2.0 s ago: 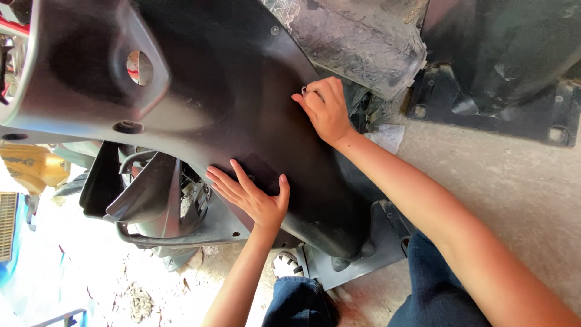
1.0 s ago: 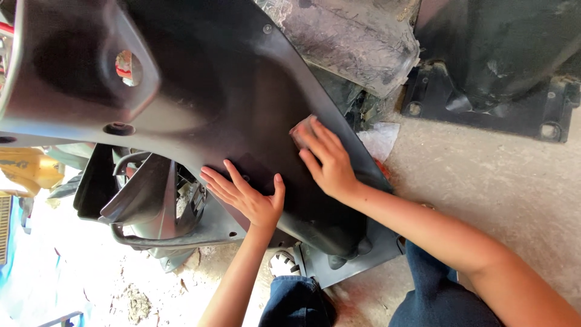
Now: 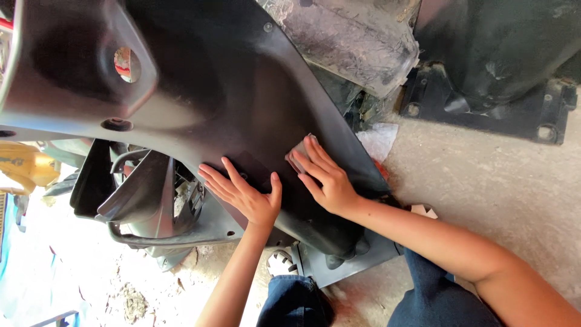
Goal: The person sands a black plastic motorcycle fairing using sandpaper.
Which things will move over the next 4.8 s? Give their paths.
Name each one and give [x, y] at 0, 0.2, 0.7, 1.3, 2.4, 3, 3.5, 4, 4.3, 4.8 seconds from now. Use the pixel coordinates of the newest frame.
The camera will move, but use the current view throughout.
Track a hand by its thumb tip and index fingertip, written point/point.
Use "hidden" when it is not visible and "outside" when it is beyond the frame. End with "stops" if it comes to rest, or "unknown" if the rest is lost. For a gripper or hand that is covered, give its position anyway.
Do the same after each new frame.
small folded piece of sandpaper: [300, 154] [311, 149] [318, 156] [325, 170] [301, 163] [310, 140] [296, 140] [304, 125] [311, 136] [315, 174]
right hand: [304, 169]/[300, 146] [310, 169]/[308, 144] [316, 177]/[312, 155] [321, 190]/[318, 168] [304, 178]/[303, 153] [307, 158]/[303, 134] [299, 159]/[288, 142] [304, 143]/[298, 122] [312, 157]/[306, 135] [317, 196]/[307, 177]

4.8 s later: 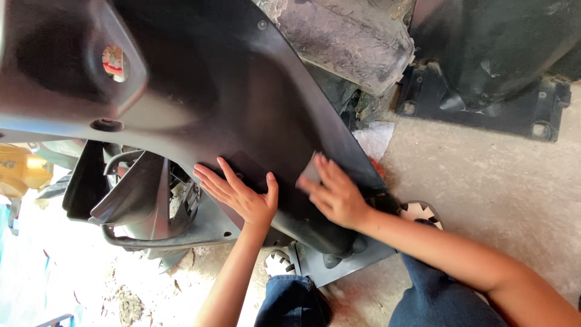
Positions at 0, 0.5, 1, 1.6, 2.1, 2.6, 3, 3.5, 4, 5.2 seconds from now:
small folded piece of sandpaper: [310, 173] [321, 173] [325, 166] [324, 155] [336, 181] [339, 152] [333, 137] [358, 188] [362, 191] [344, 146]
right hand: [313, 195]/[303, 176] [321, 197]/[311, 180] [332, 188]/[320, 176] [331, 172]/[319, 155] [343, 197]/[332, 182] [344, 172]/[332, 153] [339, 158]/[325, 138] [365, 182]/[342, 179] [371, 198]/[352, 187] [349, 152]/[339, 140]

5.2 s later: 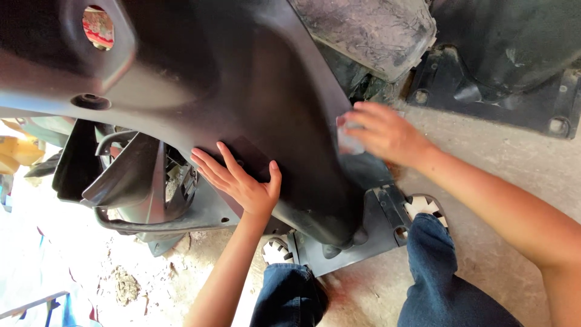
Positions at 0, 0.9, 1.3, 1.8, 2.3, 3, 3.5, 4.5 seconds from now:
small folded piece of sandpaper: [350, 135] [356, 172] [359, 177] [346, 117] [359, 177] [360, 137] [360, 179] [364, 182]
right hand: [355, 141]/[346, 128] [379, 183]/[351, 172] [378, 176]/[351, 173] [357, 131]/[337, 116] [373, 183]/[353, 174] [370, 152]/[353, 141] [373, 182]/[355, 173] [379, 186]/[359, 179]

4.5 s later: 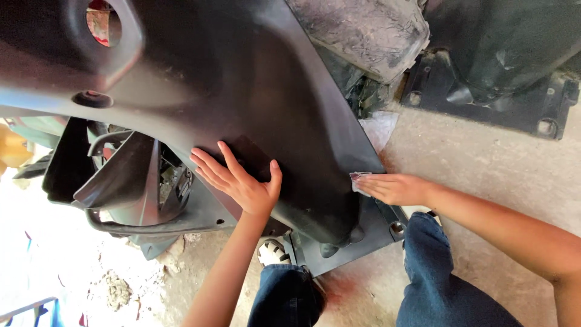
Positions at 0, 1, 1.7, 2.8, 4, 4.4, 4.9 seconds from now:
small folded piece of sandpaper: [361, 183] [351, 171] [357, 162] [360, 184] [374, 188] [362, 185] [364, 192]
right hand: [376, 187]/[356, 180] [368, 187]/[352, 175] [369, 182]/[353, 171] [381, 195]/[360, 185] [396, 191]/[375, 186] [384, 193]/[364, 185] [380, 203]/[360, 195]

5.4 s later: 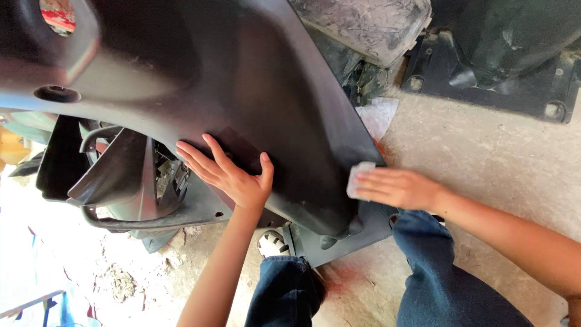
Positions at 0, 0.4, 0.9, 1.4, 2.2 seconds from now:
small folded piece of sandpaper: [360, 181] [373, 176] [379, 169] [387, 180] [379, 180]
right hand: [374, 194]/[355, 190] [396, 183]/[375, 177] [399, 182]/[377, 175] [408, 190]/[387, 182] [385, 191]/[375, 183]

